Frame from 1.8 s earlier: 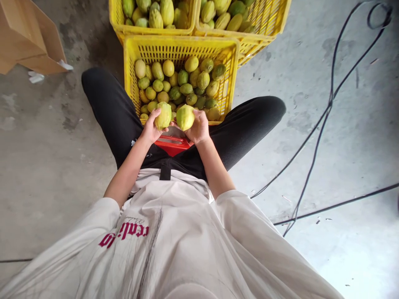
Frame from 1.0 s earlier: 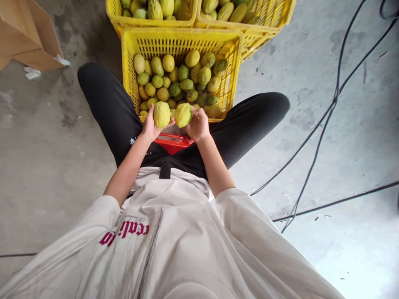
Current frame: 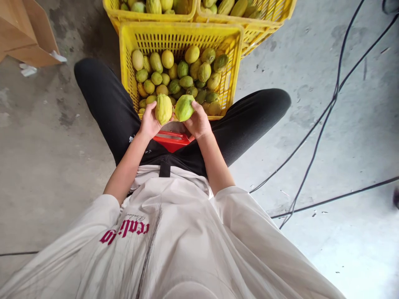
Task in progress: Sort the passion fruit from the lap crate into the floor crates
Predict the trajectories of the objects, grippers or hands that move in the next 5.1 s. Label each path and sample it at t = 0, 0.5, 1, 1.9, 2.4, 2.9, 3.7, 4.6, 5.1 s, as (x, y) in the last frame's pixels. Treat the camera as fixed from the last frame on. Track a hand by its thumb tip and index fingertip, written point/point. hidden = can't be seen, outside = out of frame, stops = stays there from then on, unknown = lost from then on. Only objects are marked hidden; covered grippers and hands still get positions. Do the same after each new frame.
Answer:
yellow-green wrinkled passion fruit: (163, 109) (164, 113) (166, 114) (163, 114) (157, 110) (156, 111) (161, 111) (162, 114) (163, 109)
left hand: (157, 101)/(165, 98) (163, 103)/(169, 102) (171, 109)/(167, 103) (161, 105)/(165, 107) (147, 103)/(157, 99) (150, 97)/(156, 99) (158, 102)/(157, 96) (159, 101)/(162, 96) (157, 99)/(163, 99)
right hand: (188, 97)/(185, 99) (191, 95)/(185, 102) (183, 101)/(183, 103) (189, 101)/(187, 102) (193, 104)/(188, 100) (187, 104)/(185, 102) (195, 99)/(192, 101) (188, 103)/(187, 103) (191, 102)/(187, 100)

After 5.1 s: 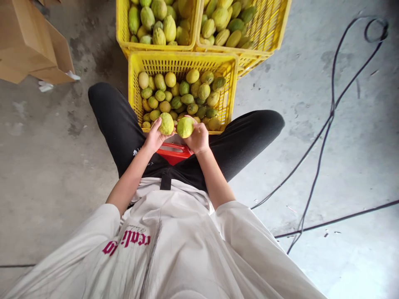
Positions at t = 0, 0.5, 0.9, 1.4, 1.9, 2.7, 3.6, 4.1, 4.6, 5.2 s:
left hand: (160, 116)/(166, 116) (161, 119)/(165, 112) (166, 121)/(164, 108) (163, 118)/(168, 113) (157, 118)/(168, 113) (163, 119)/(170, 113) (167, 123)/(168, 113) (164, 120)/(165, 113) (167, 122)/(168, 113) (164, 121)/(166, 113)
right hand: (192, 120)/(188, 117) (184, 124)/(187, 119) (189, 121)/(187, 118) (185, 124)/(187, 116) (190, 119)/(191, 115) (185, 122)/(188, 115) stops

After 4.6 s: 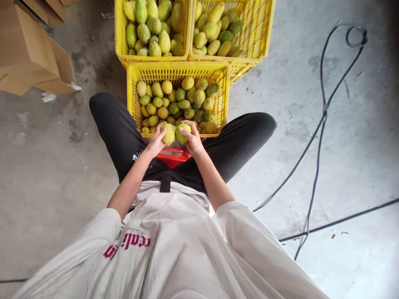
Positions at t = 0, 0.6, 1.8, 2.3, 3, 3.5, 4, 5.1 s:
yellow-green wrinkled passion fruit: (168, 134) (165, 133) (167, 133) (163, 131) (164, 130) (156, 132) hidden hidden
green and yellow passion fruit: (183, 133) (181, 133) (181, 135) (183, 136) (184, 135) (192, 132) hidden hidden
left hand: (165, 127)/(166, 119) (162, 126)/(163, 119) (163, 127)/(163, 117) (163, 125)/(162, 125) (157, 119)/(163, 119) (150, 121)/(155, 122) (152, 76)/(154, 71) (191, 230)/(207, 243)
right hand: (178, 127)/(183, 123) (180, 126)/(182, 123) (176, 127)/(178, 127) (180, 124)/(182, 126) (180, 126)/(182, 126) (192, 119)/(192, 125) unknown

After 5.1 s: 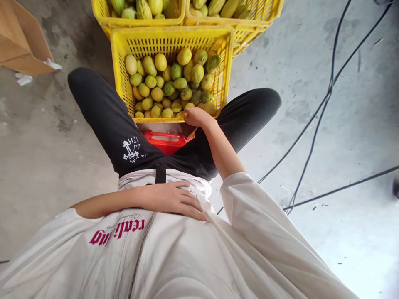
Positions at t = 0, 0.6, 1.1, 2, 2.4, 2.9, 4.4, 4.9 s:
left hand: (188, 213)/(203, 224) (191, 218)/(191, 227) (192, 212)/(195, 220) (180, 198)/(194, 207) (180, 187)/(181, 200) (182, 183)/(180, 184) (172, 154)/(176, 153) (167, 127)/(168, 128)
right hand: (187, 118)/(183, 114) (186, 118)/(183, 114) (186, 118)/(183, 114) (182, 114)/(181, 116) (178, 110)/(176, 110) (176, 109)/(174, 111) (154, 112)/(156, 115) (157, 115)/(159, 108)

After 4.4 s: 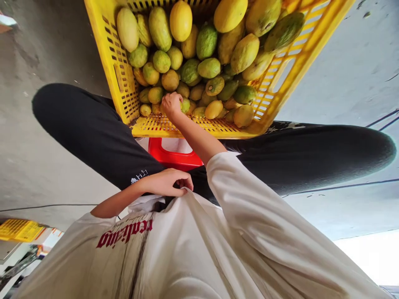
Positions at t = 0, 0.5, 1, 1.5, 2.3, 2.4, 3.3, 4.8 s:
plump yellow passion fruit: (165, 107) (166, 104) (169, 158) (168, 173) (165, 162) (164, 161) (165, 161) (171, 163)
small yellow-green passion fruit: (184, 105) (187, 123) (195, 169) (208, 187) (201, 175) (198, 177) (197, 177) (205, 179)
left hand: (184, 193)/(190, 192) (181, 165)/(182, 162) (182, 154)/(174, 131) (157, 147)/(174, 145) (155, 141)/(169, 137) (151, 139)/(170, 137) (151, 140)/(170, 136) (157, 143)/(173, 132)
right hand: (162, 101)/(164, 102) (166, 111)/(169, 98) (168, 161)/(171, 133) (209, 155)/(201, 150) (202, 147)/(199, 142) (203, 149)/(198, 143) (205, 152)/(199, 144) (213, 145)/(195, 144)

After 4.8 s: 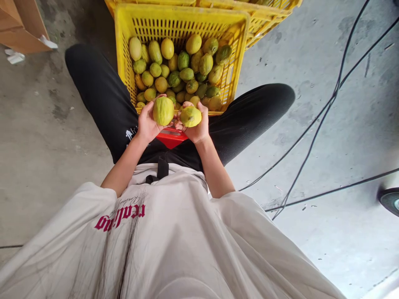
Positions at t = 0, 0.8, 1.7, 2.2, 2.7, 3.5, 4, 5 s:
left hand: (152, 97)/(165, 93) (156, 98)/(167, 98) (160, 101)/(162, 97) (152, 98)/(164, 99) (152, 98)/(161, 100) (151, 100)/(160, 101) (150, 97)/(161, 101) (144, 98)/(161, 98)
right hand: (195, 95)/(182, 105) (185, 102)/(185, 100) (181, 104)/(184, 103) (196, 95)/(188, 98) (198, 96)/(192, 101) (203, 96)/(195, 101) (204, 94)/(197, 104) (206, 92)/(198, 106)

